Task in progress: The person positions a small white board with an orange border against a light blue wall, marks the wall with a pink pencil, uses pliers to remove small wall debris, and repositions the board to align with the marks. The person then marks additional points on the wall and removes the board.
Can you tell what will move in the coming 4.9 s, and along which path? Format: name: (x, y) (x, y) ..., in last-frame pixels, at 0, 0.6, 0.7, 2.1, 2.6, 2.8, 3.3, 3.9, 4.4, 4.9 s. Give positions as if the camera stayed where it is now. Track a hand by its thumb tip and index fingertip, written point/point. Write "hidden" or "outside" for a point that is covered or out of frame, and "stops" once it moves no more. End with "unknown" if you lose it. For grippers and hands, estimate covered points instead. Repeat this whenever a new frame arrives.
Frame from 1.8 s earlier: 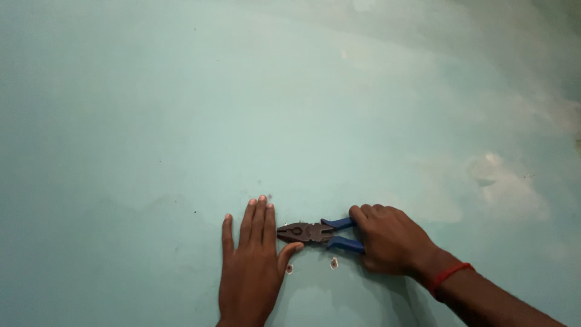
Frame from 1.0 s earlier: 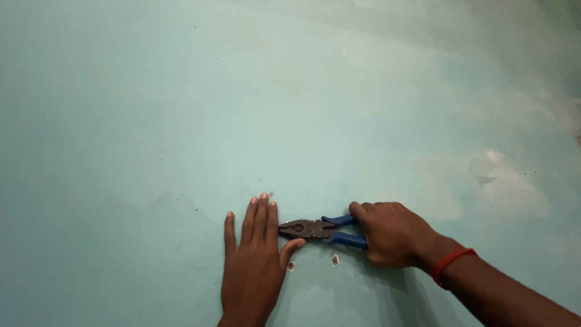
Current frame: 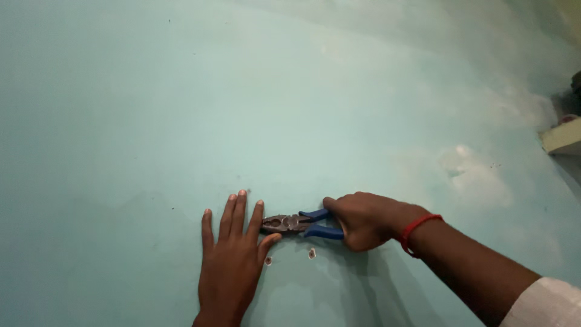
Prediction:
blue-handled pliers: (310, 224) (313, 227) (315, 230) (298, 204) (291, 206) (307, 212) (303, 260) (289, 248) (281, 245) (280, 252)
left hand: (281, 238)/(260, 199) (285, 247)/(255, 204) (283, 247)/(254, 203) (277, 238)/(259, 210) (271, 242)/(254, 208) (262, 248)/(254, 211) (249, 243)/(243, 209) (254, 285)/(246, 244) (231, 279)/(237, 248) (231, 283)/(238, 247)
right hand: (348, 231)/(341, 223) (349, 237)/(340, 212) (342, 244)/(333, 217) (290, 221)/(317, 201) (287, 222)/(313, 204) (298, 226)/(323, 225) (294, 276)/(322, 269) (281, 264)/(311, 253) (273, 268)/(304, 255) (273, 273)/(302, 261)

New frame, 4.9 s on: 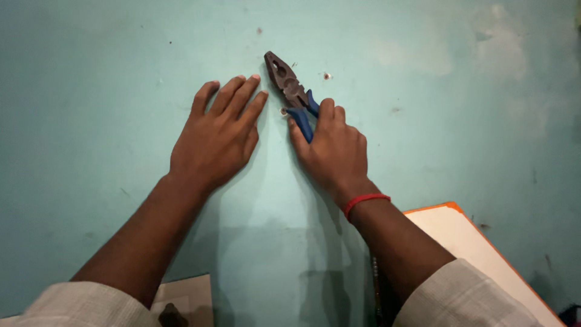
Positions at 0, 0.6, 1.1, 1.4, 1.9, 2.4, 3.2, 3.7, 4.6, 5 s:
blue-handled pliers: (300, 105) (326, 108) (341, 121) (332, 106) (308, 114) (323, 100) (317, 99) (294, 89) (326, 70) (304, 83)
left hand: (252, 126)/(260, 93) (270, 128)/(268, 87) (268, 122)/(266, 83) (267, 124)/(265, 85) (266, 121)/(262, 82) (263, 118)/(261, 78) (261, 116)/(257, 77) (260, 124)/(258, 84) (257, 121)/(258, 80) (257, 127)/(256, 88)
right hand: (293, 123)/(322, 118) (311, 119)/(339, 130) (316, 119)/(342, 130) (309, 113)/(331, 129) (290, 111)/(320, 129) (303, 93)/(320, 117) (295, 90)/(321, 110) (276, 95)/(304, 117) (306, 66)/(328, 86) (289, 84)/(314, 104)

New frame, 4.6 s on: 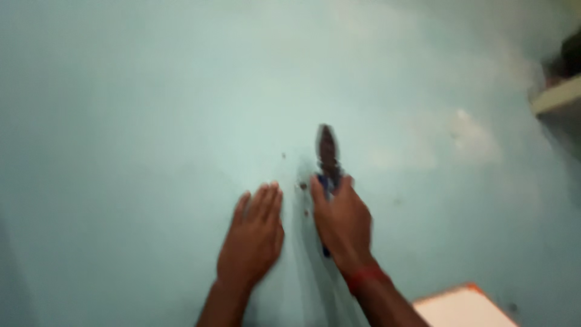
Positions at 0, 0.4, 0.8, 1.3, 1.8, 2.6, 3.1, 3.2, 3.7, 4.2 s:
blue-handled pliers: (330, 180) (314, 190) (308, 190) (339, 186) (335, 175) (322, 253) (309, 248) (310, 242) (306, 246) (309, 242)
left hand: (279, 224)/(277, 191) (279, 229)/(276, 198) (277, 229)/(276, 197) (276, 229)/(274, 197) (278, 228)/(276, 197) (298, 214)/(291, 210) (290, 214)/(283, 220) (288, 215)/(279, 216) (284, 211)/(284, 221) (280, 207)/(276, 209)
right hand: (315, 181)/(334, 190) (303, 193)/(323, 204) (296, 193)/(319, 203) (318, 188)/(335, 203) (319, 177)/(337, 197) (308, 261)/(332, 258) (303, 262)/(322, 249) (306, 265)/(322, 248) (306, 269)/(321, 265) (311, 244)/(312, 270)

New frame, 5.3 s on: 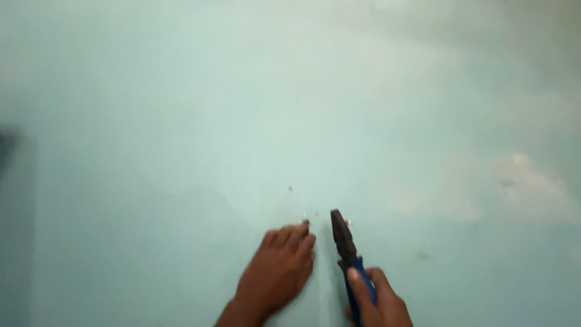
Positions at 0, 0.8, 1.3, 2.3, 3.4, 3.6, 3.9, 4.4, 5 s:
blue-handled pliers: (352, 264) (348, 253) (344, 251) (348, 249) (361, 245) (363, 233) (363, 244) (358, 239) (349, 299)
left hand: (312, 253)/(311, 234) (307, 255)/(303, 225) (302, 256)/(301, 222) (299, 258)/(298, 224) (295, 250)/(300, 213) (296, 249)/(298, 213) (294, 250)/(298, 216) (289, 252)/(297, 213) (288, 234)/(293, 201)
right hand: (351, 263)/(357, 279) (352, 263)/(358, 273) (344, 257)/(357, 254) (334, 276)/(352, 269) (354, 260)/(367, 223) (357, 251)/(371, 217) (352, 252)/(368, 216) (354, 252)/(364, 215) (348, 251)/(349, 237)

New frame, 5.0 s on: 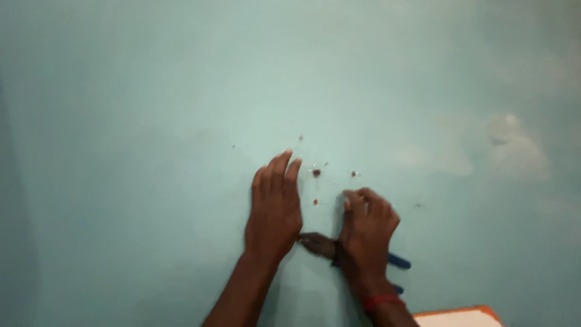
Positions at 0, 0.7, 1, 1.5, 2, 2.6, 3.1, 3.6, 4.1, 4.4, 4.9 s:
blue-handled pliers: (345, 254) (348, 242) (358, 213) (352, 199) (350, 191) (353, 198) (346, 179) (341, 170) (339, 175) (350, 173) (362, 172)
left hand: (288, 193)/(295, 159) (330, 248)/(321, 223) (329, 215)/(322, 179) (319, 214)/(310, 178) (320, 214)/(308, 178) (321, 219)/(306, 183) (307, 191)/(303, 161) (296, 180)/(298, 153) (294, 181)/(299, 157) (286, 179)/(292, 158) (287, 189)/(291, 167)
right hand: (346, 210)/(347, 196) (335, 257)/(343, 224) (350, 233)/(355, 198) (344, 210)/(354, 177) (340, 203)/(349, 170) (342, 205)/(353, 174) (336, 185)/(345, 153) (329, 182)/(335, 151) (331, 186)/(335, 154) (339, 181)/(343, 151) (354, 187)/(359, 154)

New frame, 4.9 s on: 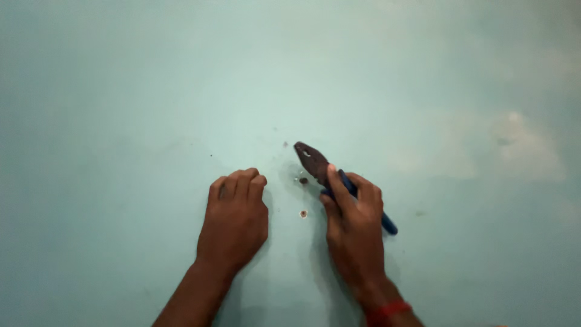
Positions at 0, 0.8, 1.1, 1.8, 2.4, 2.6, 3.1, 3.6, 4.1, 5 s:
blue-handled pliers: (335, 184) (363, 220) outside outside outside outside outside hidden hidden hidden
left hand: (258, 203)/(262, 180) (273, 211)/(266, 196) (353, 304)/(347, 275) outside outside outside outside (382, 251)/(372, 236) (365, 226)/(365, 212) (389, 242)/(373, 216)
right hand: (326, 201)/(330, 167) (356, 239)/(349, 201) outside outside outside outside outside (536, 312)/(508, 318) (503, 293)/(449, 288) (471, 277)/(435, 270)

